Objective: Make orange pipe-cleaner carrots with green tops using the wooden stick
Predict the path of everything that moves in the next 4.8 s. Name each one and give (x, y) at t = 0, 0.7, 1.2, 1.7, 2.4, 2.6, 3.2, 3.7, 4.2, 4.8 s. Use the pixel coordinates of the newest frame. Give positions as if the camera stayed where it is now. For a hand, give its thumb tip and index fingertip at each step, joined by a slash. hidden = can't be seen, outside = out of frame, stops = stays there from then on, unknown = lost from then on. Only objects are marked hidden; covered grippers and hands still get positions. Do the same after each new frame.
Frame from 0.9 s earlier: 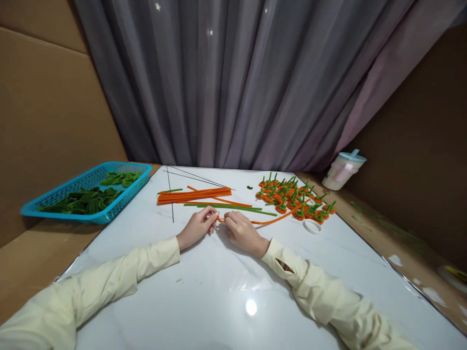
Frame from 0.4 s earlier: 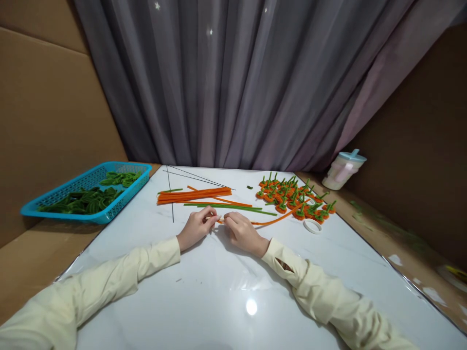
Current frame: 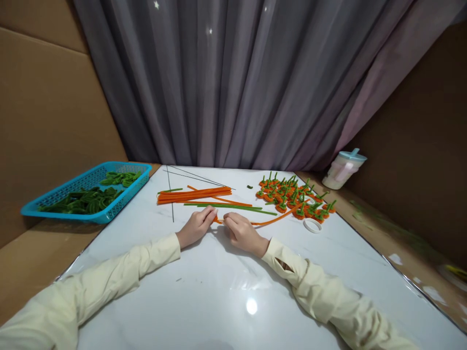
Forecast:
wooden stick: hidden (221, 223) (221, 222) (229, 231) (238, 221) (238, 221) (235, 211) (230, 217) (226, 222) (239, 239)
left hand: (216, 212)/(215, 220) (218, 217)/(213, 227) (217, 218)/(216, 227) (219, 219)/(212, 231) (221, 220)/(225, 219) (219, 220)/(221, 224) (215, 214)/(216, 219) (216, 214)/(215, 221) (215, 216)/(212, 227) (218, 222)/(214, 231)
right hand: (231, 227)/(225, 230) (232, 225)/(225, 228) (229, 225)/(225, 227) (220, 220)/(226, 233) (220, 220)/(225, 230) (220, 221)/(225, 230) (218, 225)/(224, 235) (227, 227)/(224, 227) (232, 220)/(226, 221) (221, 222)/(226, 231)

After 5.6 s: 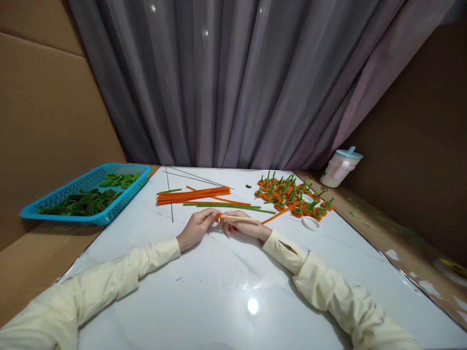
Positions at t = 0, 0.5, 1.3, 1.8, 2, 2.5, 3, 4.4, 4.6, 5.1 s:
orange pipe cleaner: (266, 222) (259, 222) (257, 221) (255, 223) (255, 224) (256, 223) (261, 221) (253, 225) stops
wooden stick: (240, 220) (228, 215) (227, 233) (227, 248) (232, 248) (242, 231) (242, 223) (232, 210) (226, 216) (227, 231)
left hand: (217, 213)/(223, 215) (212, 215)/(219, 214) (209, 213)/(211, 222) (216, 223)/(207, 233) (219, 220)/(208, 230) (222, 213)/(214, 226) (219, 220)/(214, 224) (211, 217)/(216, 217) (209, 218)/(212, 220) (205, 226)/(204, 232)
right hand: (222, 216)/(222, 227) (217, 222)/(222, 233) (224, 227)/(224, 232) (226, 230)/(226, 235) (224, 227)/(227, 232) (231, 225)/(230, 226) (224, 218)/(231, 229) (220, 222)/(219, 229) (220, 226)/(219, 230) (223, 237)/(222, 239)

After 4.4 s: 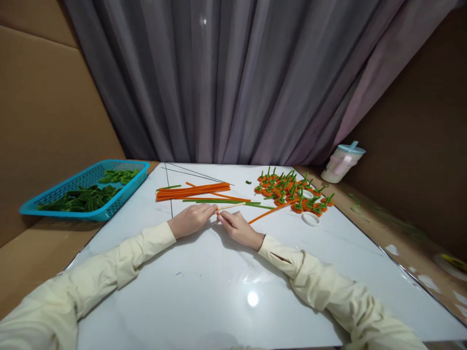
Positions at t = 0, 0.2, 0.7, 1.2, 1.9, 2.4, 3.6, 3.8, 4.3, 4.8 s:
wooden stick: (231, 206) (226, 212) (227, 227) (228, 245) (240, 208) (232, 210) (234, 224) (236, 211) (237, 209) (233, 212)
left hand: (211, 213)/(216, 213) (209, 213)/(212, 216) (204, 222)/(203, 228) (212, 228)/(204, 239) (218, 211)/(214, 219) (203, 216)/(215, 214) (213, 216)/(209, 222) (215, 212)/(210, 218) (217, 212)/(219, 212) (215, 211)/(218, 215)
right hand: (220, 218)/(218, 224) (219, 222)/(219, 226) (223, 233)/(222, 234) (224, 232)/(223, 235) (224, 217)/(221, 219) (222, 224)/(221, 223) (226, 221)/(223, 222) (229, 219)/(225, 220) (229, 221)/(222, 219) (228, 225)/(223, 222)

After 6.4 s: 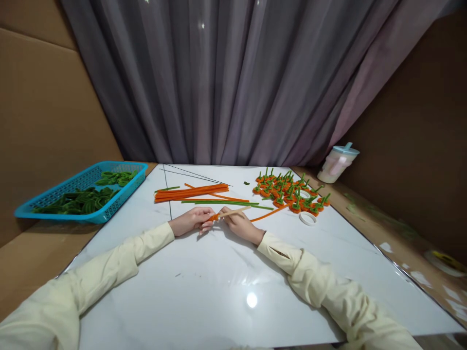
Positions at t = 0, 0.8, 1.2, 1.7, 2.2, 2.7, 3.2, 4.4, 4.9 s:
wooden stick: (233, 212) (233, 206) (227, 211) (224, 219) (221, 227) (225, 224) (233, 205) (231, 205) (229, 206)
left hand: (215, 215)/(212, 220) (213, 214)/(221, 210) (214, 217)/(220, 215) (210, 221)/(219, 218) (213, 217)/(212, 225) (215, 212)/(212, 220) (217, 209)/(214, 217) (214, 214)/(219, 211) (214, 214)/(216, 214)
right hand: (225, 215)/(221, 220) (221, 217)/(220, 217) (224, 221)/(223, 222) (225, 220)/(223, 222) (217, 221)/(220, 226) (216, 216)/(223, 228) (223, 215)/(218, 214) (218, 218)/(221, 217) (220, 223)/(222, 224)

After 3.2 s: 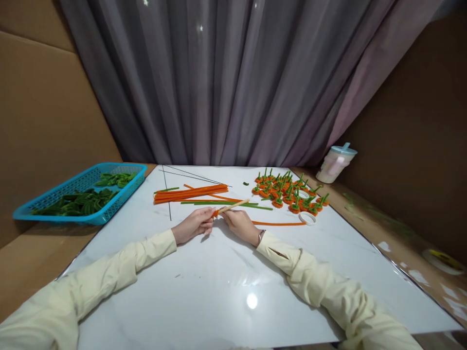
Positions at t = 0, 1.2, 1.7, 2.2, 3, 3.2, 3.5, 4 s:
wooden stick: (232, 205) (230, 206) (228, 206) (227, 216) (226, 235) (228, 224) (231, 219) (234, 211)
left hand: (217, 209)/(213, 217) (213, 215)/(218, 212) (214, 214)/(216, 214) (213, 217)/(212, 223) (210, 219)/(204, 222) (210, 214)/(203, 217) (212, 212)/(206, 216) (216, 213)/(219, 210)
right hand: (223, 215)/(218, 214) (218, 219)/(221, 218) (219, 223)/(222, 224) (216, 225)/(223, 226) (217, 225)/(220, 227) (221, 222)/(222, 226) (219, 221)/(221, 224) (220, 218)/(221, 219)

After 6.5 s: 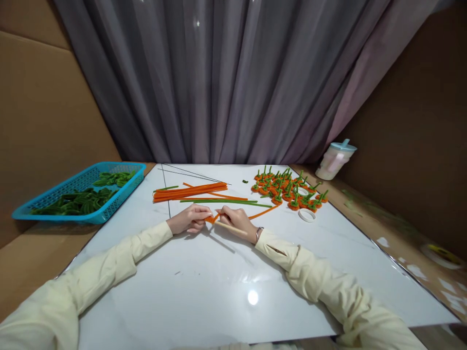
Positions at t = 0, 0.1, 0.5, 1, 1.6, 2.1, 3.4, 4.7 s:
wooden stick: (231, 227) (231, 216) (232, 202) (232, 205) (231, 205) (229, 208) (228, 205) hidden
left hand: (212, 213)/(208, 219) (210, 210)/(205, 214) (211, 204)/(213, 204) (212, 202)/(216, 205) (215, 213)/(218, 209) (213, 213)/(217, 211) (212, 213)/(217, 209) (209, 209)/(212, 211)

